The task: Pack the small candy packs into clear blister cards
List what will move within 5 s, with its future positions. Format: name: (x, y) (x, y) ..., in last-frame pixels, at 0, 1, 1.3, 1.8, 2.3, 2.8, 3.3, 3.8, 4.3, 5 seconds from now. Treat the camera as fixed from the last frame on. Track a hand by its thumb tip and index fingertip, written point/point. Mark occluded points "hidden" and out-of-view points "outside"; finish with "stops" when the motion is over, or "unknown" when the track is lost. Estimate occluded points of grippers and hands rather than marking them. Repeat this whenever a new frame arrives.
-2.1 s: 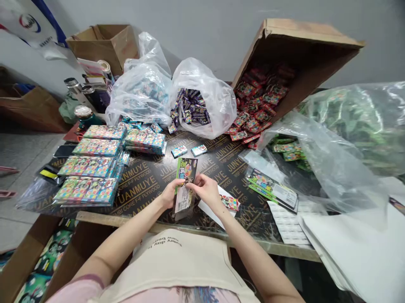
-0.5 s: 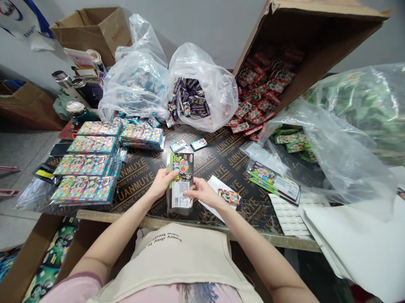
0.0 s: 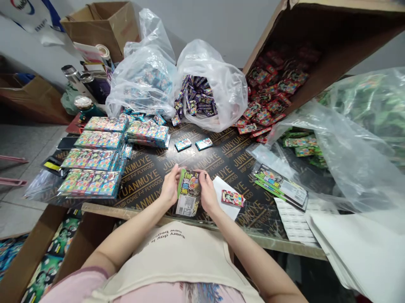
clear blister pack with printed card: (188, 194) (191, 202) (190, 203) (175, 182) (172, 189) (168, 180) (173, 174) (168, 178) stops
blue candy pack: (183, 145) (183, 145) (183, 145) (183, 145) (190, 157) (197, 179) (191, 172) hidden hidden hidden
purple candy pack: hidden hidden hidden hidden hidden hidden hidden (180, 116) (180, 155) (194, 172)
left hand: (182, 168)/(187, 170) (188, 181)/(188, 180) (189, 186)/(190, 188) (154, 169)/(152, 168) (176, 204)/(189, 182) (182, 190)/(190, 166) (183, 188)/(186, 157) (183, 188)/(185, 165) (180, 152)/(182, 158) (177, 187)/(180, 160)
right hand: (202, 173)/(195, 172) (197, 180)/(197, 181) (199, 188)/(196, 184) (184, 155)/(193, 141) (187, 166)/(194, 146) (198, 190)/(197, 169) (190, 186)/(196, 163) (178, 121)/(182, 115) (183, 166)/(178, 158) (192, 182)/(193, 162)

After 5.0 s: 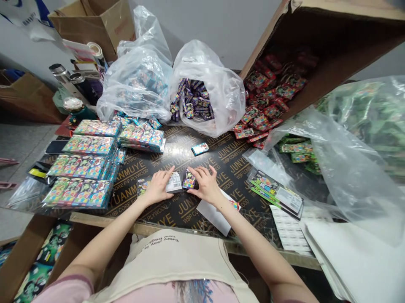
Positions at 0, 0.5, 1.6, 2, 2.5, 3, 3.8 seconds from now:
clear blister pack with printed card: (161, 184) (166, 182) (167, 186) (161, 187) (166, 186) (169, 182) (169, 186)
red candy pack: hidden hidden (213, 171) (188, 189) (197, 182) (190, 183) hidden
left hand: (171, 194)/(175, 167) (174, 191)/(175, 163) (194, 186)/(192, 170) (190, 186)/(191, 182) (177, 197)/(179, 171) (178, 193)/(178, 164) (179, 193)/(183, 174)
right hand: (187, 190)/(188, 168) (191, 183)/(191, 166) (220, 179)/(216, 168) (190, 201)/(195, 177) (196, 191)/(201, 173) (191, 197)/(200, 169) (281, 146)/(301, 142)

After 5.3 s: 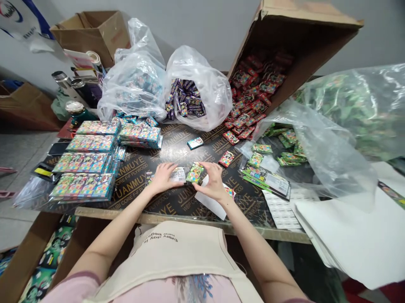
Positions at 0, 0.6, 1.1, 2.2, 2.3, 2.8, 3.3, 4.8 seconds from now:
clear blister pack with printed card: (167, 177) (172, 176) (182, 192) (184, 194) (184, 194) (182, 192) (177, 192) (182, 191)
red candy pack: (228, 192) (228, 192) (228, 192) (228, 192) (228, 192) (223, 192) (243, 193) (215, 193)
green candy pack: (196, 173) (185, 166) hidden hidden hidden hidden hidden hidden
left hand: (182, 184)/(180, 169) (179, 177)/(175, 159) (175, 168)/(178, 170) (181, 172)/(180, 171) (181, 174)/(181, 174) (181, 172)/(182, 173) (173, 170)/(173, 169) (179, 171)/(180, 170)
right hand: (194, 183)/(196, 164) (192, 176)/(200, 154) (189, 166)/(191, 165) (191, 171)/(191, 170) (191, 172)/(191, 172) (216, 188)/(220, 174) (235, 194)/(242, 188) (228, 187)/(224, 188)

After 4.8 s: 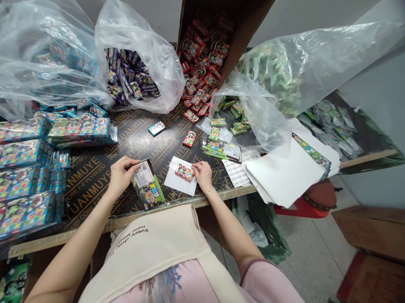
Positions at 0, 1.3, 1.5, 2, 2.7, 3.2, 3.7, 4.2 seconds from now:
clear blister pack with printed card: (147, 183) (140, 191) (141, 190) (132, 184) (150, 178) (147, 186) (144, 190) (140, 193)
small white sticker sheet: (181, 176) (174, 181) (174, 181) (179, 178) (180, 178) (173, 180) stops
left hand: (139, 164)/(141, 163) (144, 169)/(144, 169) (148, 168)/(144, 171) (137, 193)/(147, 176) (147, 167)/(145, 158) (146, 166)/(149, 164) (147, 173)/(149, 172) (152, 174)/(147, 172)
right hand: (194, 166)/(191, 166) (142, 167)/(147, 166) (141, 167)/(145, 159) (196, 168)/(196, 167) (197, 173)/(194, 175) (180, 164)/(185, 155) (152, 157)/(157, 157) (144, 171)/(151, 169)

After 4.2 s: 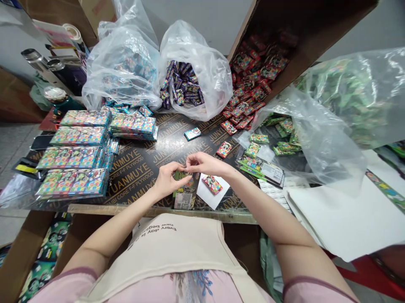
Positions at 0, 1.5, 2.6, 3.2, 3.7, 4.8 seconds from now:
clear blister pack with printed card: (185, 190) (132, 117) stops
red candy pack: (212, 184) (211, 180) (246, 165) stops
small white sticker sheet: (212, 189) (212, 189) (222, 178) (213, 156) (208, 169) (216, 175)
left hand: (190, 176)/(185, 173) (146, 138)/(149, 110) (203, 159)/(205, 172) (197, 168)/(191, 157) (195, 168)/(191, 164) (206, 168)/(201, 167)
right hand: (184, 171)/(189, 171) (203, 191)/(210, 167) (225, 177)/(219, 172) (218, 168)/(227, 154) (212, 171)/(211, 169) (243, 171)/(248, 163)

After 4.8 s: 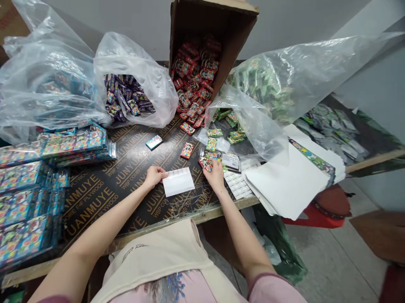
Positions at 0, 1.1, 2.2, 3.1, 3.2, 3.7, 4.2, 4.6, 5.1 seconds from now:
red candy pack: (206, 163) (188, 171) stops
small white sticker sheet: (178, 181) (189, 175) stops
clear blister pack with printed card: (223, 159) (224, 164) (130, 203) (135, 190) (133, 186) (143, 194) (140, 207) (138, 209) (138, 210)
left hand: (172, 175)/(167, 175) (161, 177)/(161, 172) (130, 189)/(144, 180) (130, 180)/(129, 194) (129, 179)/(131, 189) (143, 195)/(145, 187) (133, 185)/(135, 183) (135, 190)/(135, 188) (134, 191)/(135, 192)
right hand: (204, 168)/(207, 159) (225, 154)/(230, 154) (135, 182)/(142, 174) (137, 183)/(136, 173) (139, 195)/(135, 181) (149, 175)/(147, 172) (146, 176)/(144, 176) (147, 184)/(143, 183) (143, 185)/(143, 186)

